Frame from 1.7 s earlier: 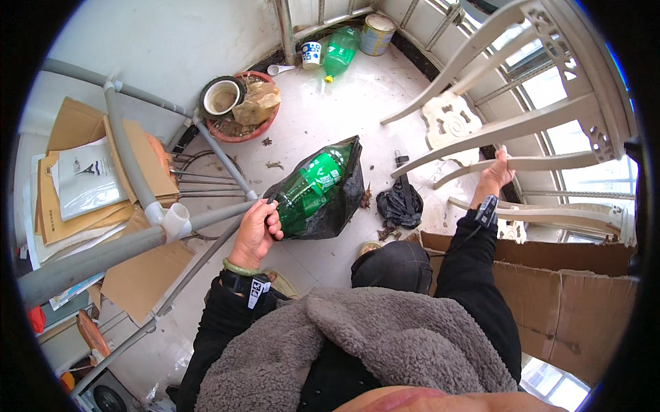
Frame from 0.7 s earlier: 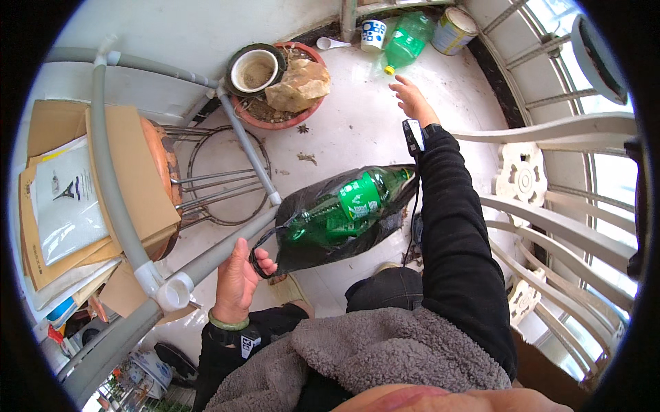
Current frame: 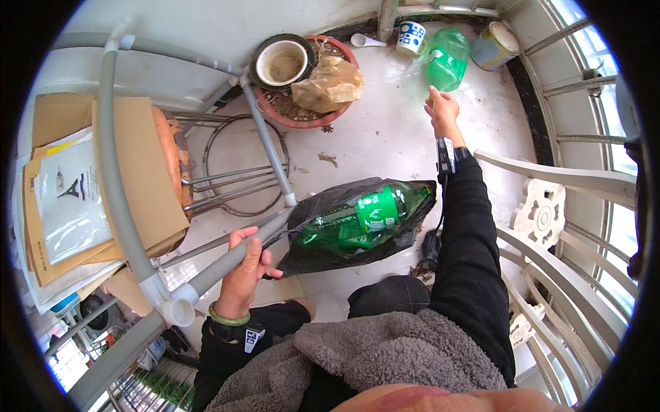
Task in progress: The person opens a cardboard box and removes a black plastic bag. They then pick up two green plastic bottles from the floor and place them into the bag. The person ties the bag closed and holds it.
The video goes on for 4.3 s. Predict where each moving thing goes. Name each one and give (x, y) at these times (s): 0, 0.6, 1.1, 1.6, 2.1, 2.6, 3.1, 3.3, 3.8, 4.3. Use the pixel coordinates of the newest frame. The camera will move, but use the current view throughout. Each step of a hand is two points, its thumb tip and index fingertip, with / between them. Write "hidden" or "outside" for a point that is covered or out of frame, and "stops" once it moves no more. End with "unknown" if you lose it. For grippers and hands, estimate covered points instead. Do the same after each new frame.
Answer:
black plastic bag with bottles: (356, 245) (362, 262) (366, 272) (367, 261) (375, 271) (377, 267) (317, 352) (321, 391) outside outside
dark green plastic bottle: (366, 214) (362, 230) hidden hidden hidden hidden (354, 362) (340, 389) hidden hidden
green plastic bottle with yellow cap: (445, 60) (477, 129) (359, 247) (358, 244) (374, 270) (382, 355) outside outside hidden hidden
left hand: (256, 238)/(259, 232) (289, 245)/(298, 243) (280, 237)/(288, 218) (299, 245)/(305, 225) (318, 260)/(328, 248) (323, 322)/(334, 304) (347, 401)/(351, 362) outside/(354, 389) outside outside
right hand: (427, 89)/(432, 91) (510, 182)/(506, 170) (440, 227)/(436, 210) (426, 209)/(441, 193) (437, 211)/(446, 200) (438, 296)/(435, 279) (365, 396)/(380, 373) outside/(379, 405) outside outside

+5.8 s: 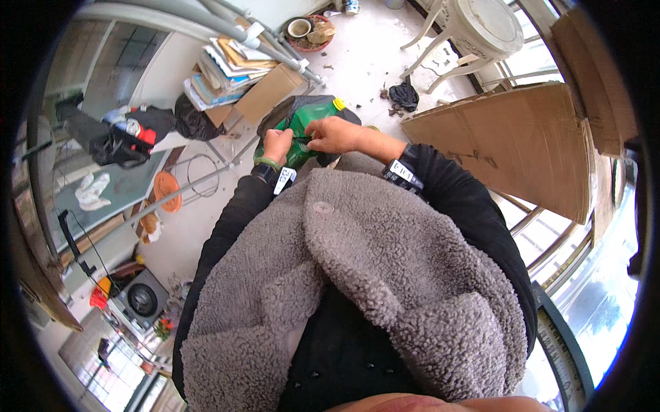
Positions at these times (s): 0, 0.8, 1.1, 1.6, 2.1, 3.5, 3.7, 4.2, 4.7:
black plastic bag with bottles: (289, 115) (286, 174) (286, 191) (259, 205) (246, 192) (330, 119) (337, 123) (338, 114) (341, 116)
dark green plastic bottle: hidden (292, 201) (295, 216) (267, 225) (248, 212) (298, 146) (306, 147) (309, 131) (312, 118)
green plastic bottle with yellow cap: (309, 122) (265, 185) (266, 208) (242, 213) (228, 197) (301, 116) (315, 115) (323, 130) (329, 133)
left hand: (288, 131)/(287, 139) (274, 210)/(275, 213) (272, 232)/(274, 241) (255, 231)/(255, 236) (237, 216)/(238, 223) (289, 129)/(286, 135) (302, 126)/(299, 132) (311, 135)/(308, 137) (316, 134)/(312, 134)
right hand: (310, 147)/(310, 136) (350, 96)/(347, 92) (330, 102)/(328, 100) (279, 128)/(287, 124) (298, 118)/(303, 114) (403, 96)/(407, 95) (396, 115)/(402, 116) (390, 117)/(398, 117) (388, 110)/(390, 103)

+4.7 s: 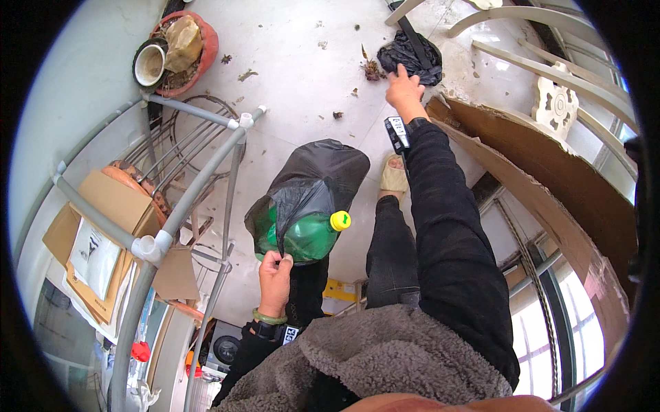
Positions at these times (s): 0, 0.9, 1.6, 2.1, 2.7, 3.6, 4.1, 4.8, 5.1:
black plastic bag with bottles: (315, 180) (315, 207) (293, 231) (320, 312) outside outside outside outside outside
dark green plastic bottle: (268, 227) (265, 258) (259, 256) (284, 318) outside hidden hidden hidden hidden
green plastic bottle with yellow cap: (309, 235) (310, 257) (307, 270) (329, 340) outside outside outside outside outside
crumpled black plastic bag: (410, 58) (378, 101) (440, 216) hidden hidden hidden hidden hidden hidden
black plastic hanger bar with clip: (412, 41) hidden (409, 245) (405, 319) (296, 380) (242, 398) outside outside outside
left hand: (289, 256)/(284, 264) (291, 281)/(287, 290) (281, 292)/(274, 292) (299, 344)/(268, 326) outside outside outside outside outside
right hand: (392, 93)/(390, 75) (418, 115)/(427, 100) (454, 220)/(443, 186) (580, 358)/(593, 319) unknown

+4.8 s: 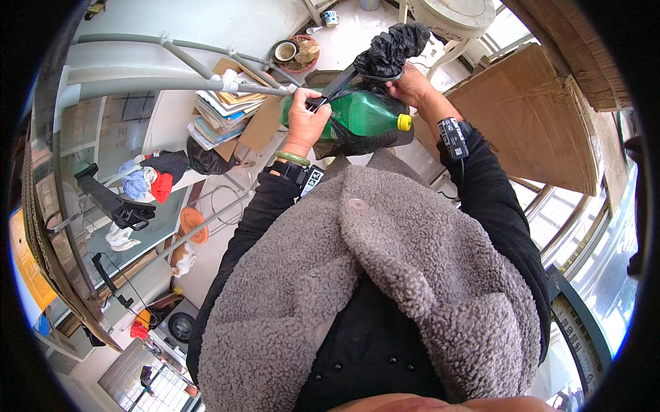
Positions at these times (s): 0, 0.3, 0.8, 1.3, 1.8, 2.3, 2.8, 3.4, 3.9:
black plastic bag with bottles: (356, 140) (357, 139) (357, 135) (354, 137) (355, 117) (326, 151) (295, 146) (284, 151) (289, 177)
green plastic bottle with yellow cap: (356, 113) (353, 113) (349, 110) (345, 109) (339, 135) (326, 127) (303, 148) (271, 153) (278, 168)
crumpled black plastic bag: (392, 51) (399, 46) (391, 43) (404, 56) (418, 59) (345, 75) (326, 76) outside (193, 12)
black plastic hanger bar with clip: (338, 83) (341, 77) (337, 76) (332, 73) (332, 89) (310, 90) (293, 43) outside hidden
left hand: (328, 105)/(317, 97) (325, 106)/(314, 97) (321, 105)/(309, 97) (314, 109)/(303, 103) (309, 129)/(298, 120) (303, 128)/(290, 122) (290, 147)/(264, 133) (260, 169)/(245, 170) (267, 182)/(252, 187)
right hand: (383, 67)/(383, 69) (426, 51)/(430, 51) (385, 71)/(380, 63) (441, 44)/(444, 49) (431, 37)/(437, 33) (348, 91)/(340, 88) (317, 29)/(324, 33) outside unknown

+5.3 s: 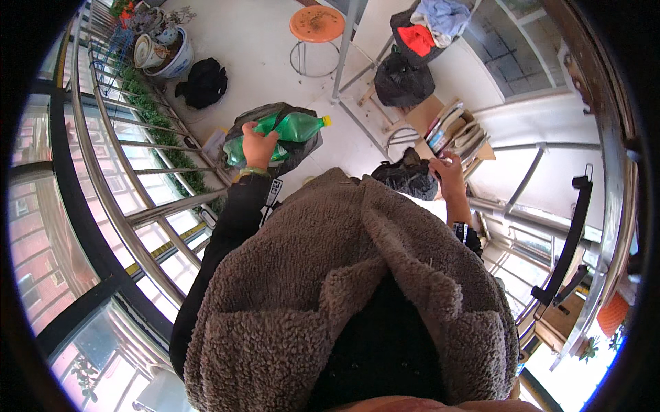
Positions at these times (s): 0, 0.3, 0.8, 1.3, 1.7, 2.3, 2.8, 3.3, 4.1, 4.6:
black plastic bag with bottles: (280, 144) (283, 137) (259, 98) (221, 60) (218, 35) outside outside outside outside outside
dark green plastic bottle: (276, 154) (267, 149) (253, 108) (251, 65) (250, 37) (251, 5) hidden hidden outside outside
green plastic bottle with yellow cap: (287, 130) (271, 116) (255, 78) (224, 48) (224, 24) outside outside outside outside outside
crumpled black plastic bag: (406, 177) (385, 123) (359, 81) (304, 47) (290, 25) (324, 8) outside outside outside outside
left hand: (274, 133)/(254, 124) (254, 121)/(236, 118) (239, 87)/(222, 88) (214, 52)/(204, 52) (215, 27)/(207, 27) outside outside outside outside outside
right hand: (432, 159)/(439, 152) (424, 108)/(418, 96) (368, 73)/(370, 66) (336, 20)/(338, 22) (336, 11)/(341, 4) (344, 11)/(347, 4) outside outside outside outside

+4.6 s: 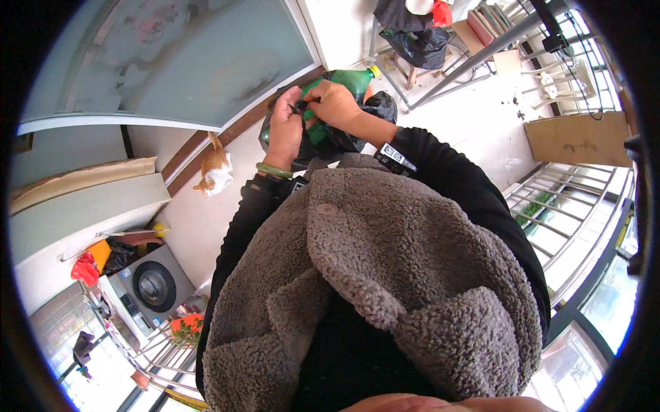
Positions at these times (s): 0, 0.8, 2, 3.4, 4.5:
black plastic bag with bottles: (315, 134) (334, 128) (327, 119) (407, 106) (419, 107)
green plastic bottle with yellow cap: (340, 90) (326, 96) (322, 90) (385, 85) (407, 105)
crumpled black plastic bag: (379, 109) (395, 111) (390, 112) (447, 103) hidden
left hand: (298, 114)/(299, 89) (300, 109)/(297, 103) (300, 101)/(301, 95) (372, 83)/(363, 60) (359, 78)/(363, 81)
right hand: (309, 107)/(308, 99) (347, 99)/(344, 88) (337, 100)/(338, 89) (399, 84)/(390, 71) (457, 98)/(455, 89)

